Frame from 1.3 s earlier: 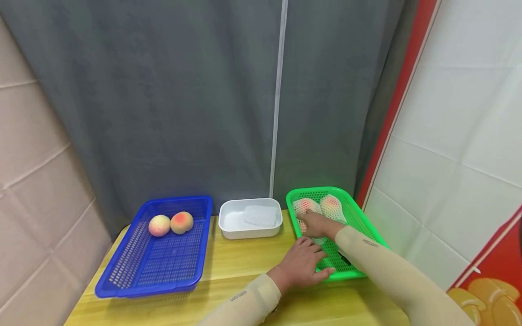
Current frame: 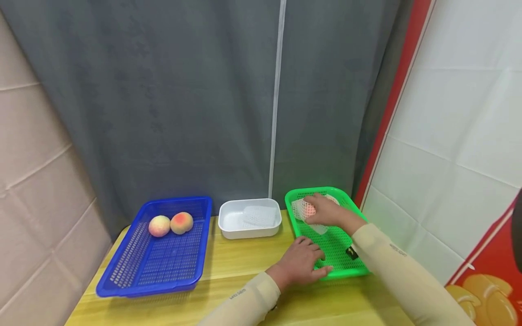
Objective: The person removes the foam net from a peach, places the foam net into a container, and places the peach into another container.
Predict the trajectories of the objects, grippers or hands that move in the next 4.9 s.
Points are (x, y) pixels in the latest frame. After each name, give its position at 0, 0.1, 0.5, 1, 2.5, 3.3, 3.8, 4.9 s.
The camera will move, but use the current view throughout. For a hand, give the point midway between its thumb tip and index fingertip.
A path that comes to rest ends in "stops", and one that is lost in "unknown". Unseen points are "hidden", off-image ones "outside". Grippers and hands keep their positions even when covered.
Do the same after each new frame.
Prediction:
pinkish-red peach: (311, 211) (309, 211) (303, 214) (282, 225) (253, 262) (249, 265) stops
white foam net: (311, 214) (309, 213) (301, 215) (280, 226) (251, 262) (247, 265) (247, 266) (253, 267)
left hand: (328, 266) (328, 265) (305, 253) (260, 238) (234, 236) (234, 237) stops
right hand: (305, 210) (304, 211) (295, 213) (275, 227) (247, 265) (244, 271) (242, 266) (260, 249)

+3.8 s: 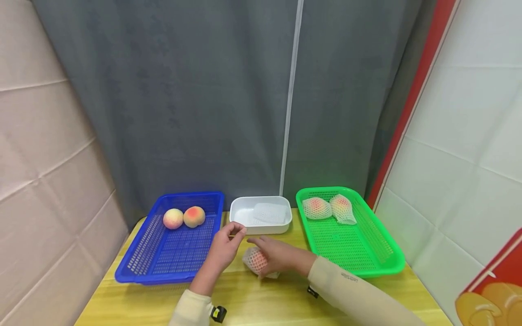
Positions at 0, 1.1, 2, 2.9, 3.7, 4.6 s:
pinkish-red peach: (259, 261) (262, 262) (263, 261) (264, 251) (269, 238) (265, 241)
white foam net: (257, 261) (263, 263) (260, 261) (261, 251) (266, 238) (262, 241)
left hand: (245, 233) (246, 235) (249, 241) (245, 239) (249, 237) (256, 246)
right hand: (252, 261) (269, 245) (260, 262) (261, 254) (266, 241) (258, 248)

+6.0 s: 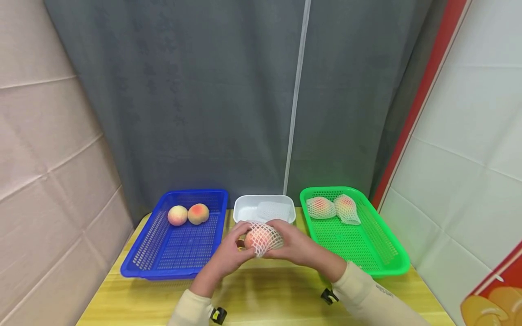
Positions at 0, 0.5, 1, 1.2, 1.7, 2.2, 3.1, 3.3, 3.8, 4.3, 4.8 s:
pinkish-red peach: (260, 240) (255, 240) (254, 240) (254, 240) (253, 240) (253, 239) (250, 237) stops
white foam net: (264, 239) (267, 238) (268, 238) (269, 239) (275, 225) (270, 212) (254, 196) (252, 195) (254, 206) (250, 212) (251, 212)
left hand: (258, 242) (257, 241) (258, 239) (259, 239) (256, 238) (256, 237) (252, 235) stops
right hand: (261, 245) (267, 245) (271, 245) (274, 244) (277, 228) (275, 214) (261, 196) (258, 196) (256, 205) (250, 219) (255, 222)

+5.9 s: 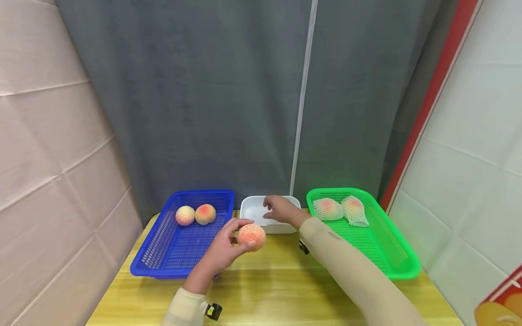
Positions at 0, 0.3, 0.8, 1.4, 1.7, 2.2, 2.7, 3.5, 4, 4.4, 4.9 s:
pinkish-red peach: (251, 237) (253, 239) (253, 240) (254, 243) (248, 247) (224, 231) (208, 222) (188, 216) (186, 221) (186, 226) (185, 229)
left hand: (253, 235) (255, 236) (256, 237) (256, 240) (249, 244) (224, 231) (208, 221) (189, 213) (186, 216) (186, 221) (184, 226)
right hand: (264, 214) (271, 217) (276, 233) (275, 243) (276, 245) (276, 247) (277, 248) (278, 250) stops

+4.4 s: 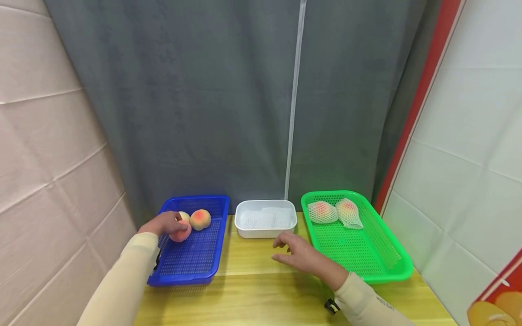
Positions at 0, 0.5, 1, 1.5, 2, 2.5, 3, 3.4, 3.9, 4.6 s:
left hand: (181, 226) (179, 231) (175, 237) unknown
right hand: (273, 255) (273, 256) (272, 257) (272, 259) (272, 259) (272, 259) (273, 257) (273, 257) (277, 255) (301, 241)

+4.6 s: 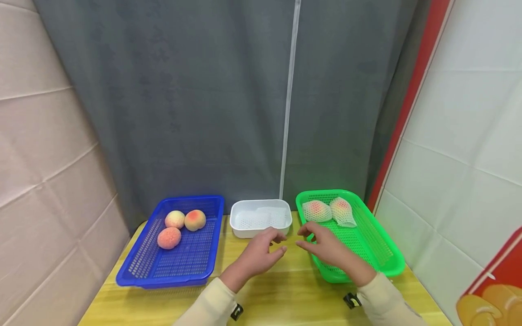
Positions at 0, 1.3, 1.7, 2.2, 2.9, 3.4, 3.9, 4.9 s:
left hand: (286, 246) (333, 256) (337, 260) (337, 261) (335, 263) stops
right hand: (297, 240) (328, 226) (332, 218) (337, 203) (334, 206) (334, 211) (333, 212) (336, 206)

